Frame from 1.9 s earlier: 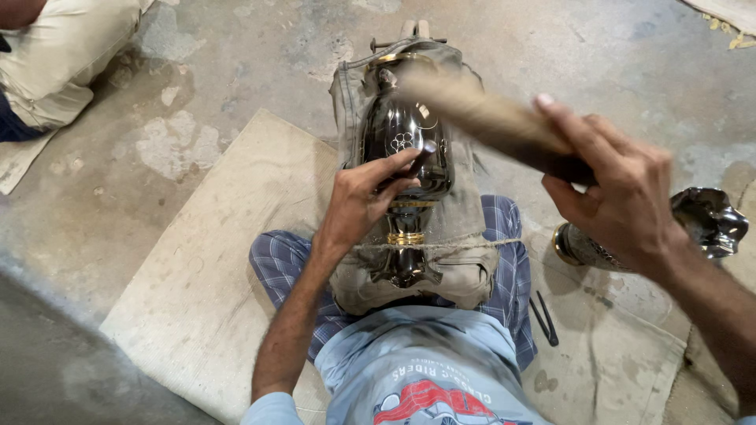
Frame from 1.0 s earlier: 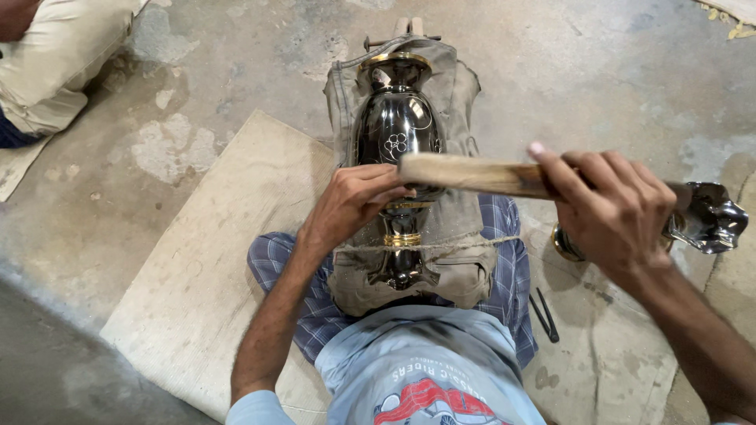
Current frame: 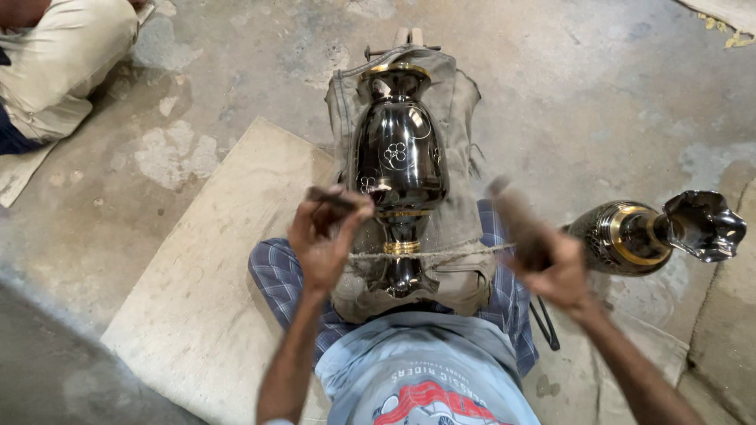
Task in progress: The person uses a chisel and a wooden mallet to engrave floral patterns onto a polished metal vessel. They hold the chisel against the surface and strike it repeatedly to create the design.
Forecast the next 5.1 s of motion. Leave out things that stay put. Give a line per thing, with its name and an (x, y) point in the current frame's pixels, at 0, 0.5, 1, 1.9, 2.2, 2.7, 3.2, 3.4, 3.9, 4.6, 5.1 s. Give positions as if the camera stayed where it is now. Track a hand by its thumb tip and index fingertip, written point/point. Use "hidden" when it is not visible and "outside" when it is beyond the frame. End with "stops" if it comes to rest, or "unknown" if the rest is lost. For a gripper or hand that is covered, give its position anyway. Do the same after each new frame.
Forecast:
wooden mallet stick: (526, 233) (414, 306) (461, 284) (531, 166) (507, 188) (562, 173) (546, 112) (539, 58) (512, 65) (530, 111) (543, 174)
dark metal chisel: (337, 201) (341, 226) (331, 223) (430, 155) (436, 166) (438, 179) (414, 147) (390, 144) (378, 145) (402, 149) (427, 148)
left hand: (360, 206)/(345, 187) (361, 231)/(333, 212) (354, 224)/(333, 207) (411, 186)/(432, 143) (410, 188)/(438, 156) (410, 192)/(443, 168) (405, 181)/(412, 142) (399, 175)/(386, 133) (399, 175)/(373, 136) (403, 175)/(402, 136) (412, 172)/(430, 142)
right hand: (508, 258)/(515, 238) (443, 305)/(433, 280) (459, 298)/(457, 278) (519, 215)/(539, 171) (525, 219)/(524, 174) (563, 185)/(575, 147) (551, 140)/(552, 88) (551, 104)/(544, 57) (536, 77)/(484, 25) (548, 130)/(513, 85) (548, 195)/(559, 146)

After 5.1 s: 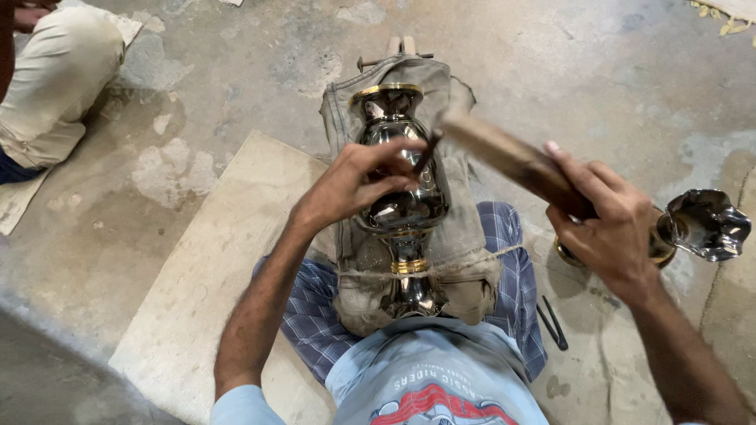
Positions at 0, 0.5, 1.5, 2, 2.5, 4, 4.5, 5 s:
wooden mallet stick: (543, 177) (499, 202) (528, 212) (549, 196) (583, 121) (511, 86) (507, 103) (506, 84)
dark metal chisel: (425, 157) (451, 177) (450, 205) (450, 188) (445, 170) (404, 149) (387, 148) (389, 152)
left hand: (412, 181)/(427, 151) (420, 198)/(453, 168) (419, 209)/(454, 195) (419, 205)/(453, 180) (418, 196)/(442, 159) (411, 185)/(399, 144) (408, 176)/(383, 133) (410, 178)/(390, 140)
right hand: (549, 197)/(558, 148) (521, 242)/(525, 194) (533, 228)/(543, 212) (541, 218)/(554, 201) (570, 187)/(588, 136) (525, 117)/(497, 57) (525, 133)/(508, 80) (538, 92)/(487, 52)

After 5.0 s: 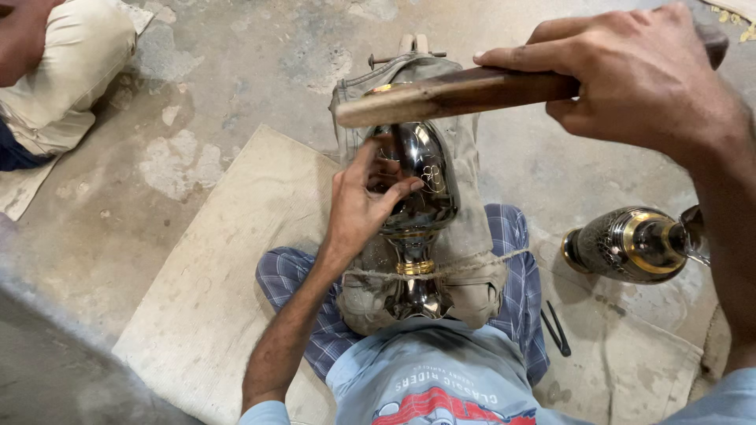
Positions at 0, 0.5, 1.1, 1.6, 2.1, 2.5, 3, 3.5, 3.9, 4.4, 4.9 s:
wooden mallet stick: (520, 86) (520, 65) (520, 91) (525, 102) (528, 120) (536, 155) (538, 183) (540, 214) (627, 221) (514, 208) (595, 189)
dark metal chisel: (398, 151) (396, 147) (403, 144) (415, 143) (428, 148) (452, 161) (460, 177) (454, 201) (461, 200) (438, 167) (448, 184)
left hand: (418, 178)/(399, 138) (414, 179)/(390, 135) (415, 176)/(400, 138) (421, 179)/(407, 138) (422, 185)/(423, 145) (431, 194)/(446, 158) (432, 203)/(460, 170) (423, 209)/(460, 194) (424, 209)/(460, 189) (419, 194)/(439, 156) (421, 203)/(452, 171)
right hand: (553, 95)/(502, 53) (570, 92)/(525, 25) (556, 106)/(503, 49) (563, 124)/(528, 68) (565, 151)/(553, 96) (564, 193)/(567, 144) (558, 211)/(569, 179) (556, 223)/(569, 201) (555, 218)/(572, 198) (546, 249)/(540, 201) (573, 219)/(596, 191)

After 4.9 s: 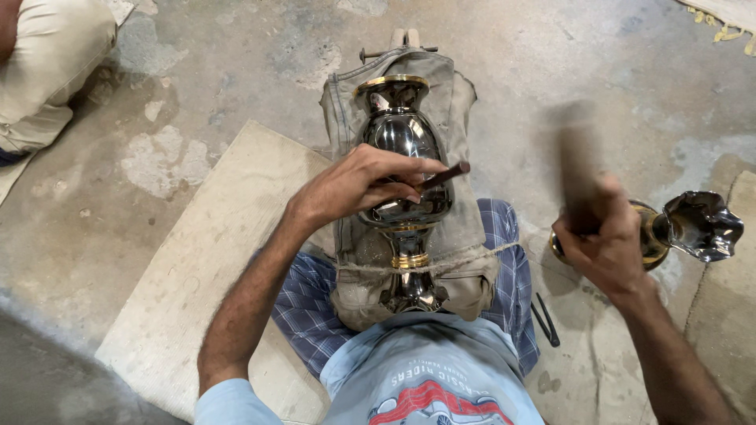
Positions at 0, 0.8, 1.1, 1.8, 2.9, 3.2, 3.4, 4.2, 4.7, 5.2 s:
wooden mallet stick: (581, 183) (535, 192) (537, 161) (514, 76) (433, 68) (463, 69) (454, 60) (524, 110) (503, 74) (533, 85)
dark metal chisel: (441, 178) (440, 187) (432, 172) (404, 152) (360, 164) (361, 168) (360, 167) (393, 149) (394, 152) (409, 154)
left hand: (413, 198)/(444, 165) (416, 204)/(446, 179) (412, 195)/(433, 163) (403, 183)/(400, 146) (387, 182)/(364, 161) (387, 184)/(365, 163) (386, 185)/(363, 163) (403, 182)/(386, 140) (400, 185)/(388, 145) (409, 191)/(405, 148)
right hand: (561, 212)/(582, 185) (554, 206)/(569, 175) (561, 183)/(567, 155) (557, 121)/(534, 64) (484, 74)/(413, 42) (499, 75)/(429, 21) (514, 82)/(443, 26) (536, 119)/(491, 80) (550, 114)/(518, 65) (545, 133)/(530, 62)

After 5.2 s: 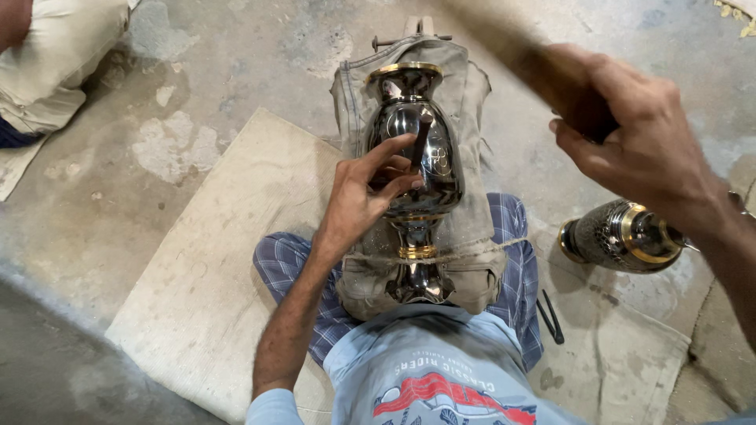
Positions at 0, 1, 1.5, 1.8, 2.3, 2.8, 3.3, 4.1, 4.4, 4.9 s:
wooden mallet stick: (549, 77) (560, 168) (565, 199) (572, 180) (540, 172) (568, 134) (563, 97) (559, 79) (546, 46) (505, 18)
dark metal chisel: (419, 145) (447, 171) (443, 189) (437, 168) (438, 138) (443, 145) (437, 138) (416, 132) (409, 129) (387, 131)
left hand: (418, 183)/(415, 138) (425, 196)/(449, 160) (426, 206)/(454, 185) (420, 182)/(445, 161) (420, 172)/(435, 126) (422, 173)/(442, 136) (421, 174)/(436, 132) (419, 165)/(416, 126) (416, 165)/(404, 122) (408, 162)/(386, 125)
right hand: (560, 126)/(548, 53) (572, 183)/(582, 149) (583, 198)/(587, 174) (581, 185)/(593, 156) (564, 200)/(557, 153) (592, 159)/(594, 110) (581, 130)/(576, 77) (590, 98)/(544, 48) (574, 71)/(533, 19) (542, 48)/(520, 8)

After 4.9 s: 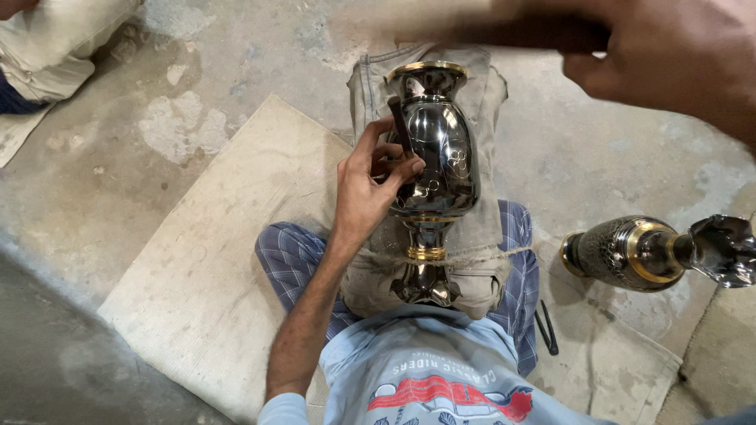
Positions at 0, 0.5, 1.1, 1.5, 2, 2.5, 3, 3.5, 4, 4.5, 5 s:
wooden mallet stick: (532, 26) (481, 12) (436, 64) (454, 18) (469, 54) (481, 55) (514, 68) (569, 99) (563, 183) (567, 215) (577, 190)
dark metal chisel: (402, 130) (388, 136) (378, 148) (378, 149) (380, 141) (387, 136) (408, 129) (427, 134) (466, 167) (459, 193) (459, 158)
left hand: (420, 163)/(400, 124) (413, 162)/(389, 129) (412, 168)/(381, 146) (410, 170)/(380, 147) (410, 160)/(381, 135) (417, 165)/(386, 133) (418, 162)/(405, 124) (427, 174)/(419, 127) (430, 185)/(467, 156) (425, 193)/(471, 178) (427, 181)/(456, 156)
right hand: (566, 59)/(547, 18) (511, 27)/(492, 7) (480, 54)/(437, 41) (509, 42)/(485, 20) (533, 57)/(502, 41) (514, 42)/(489, 26) (556, 85)/(523, 36) (593, 118)/(557, 65) (571, 203)/(566, 162) (588, 212)/(594, 193) (579, 205)/(582, 165)

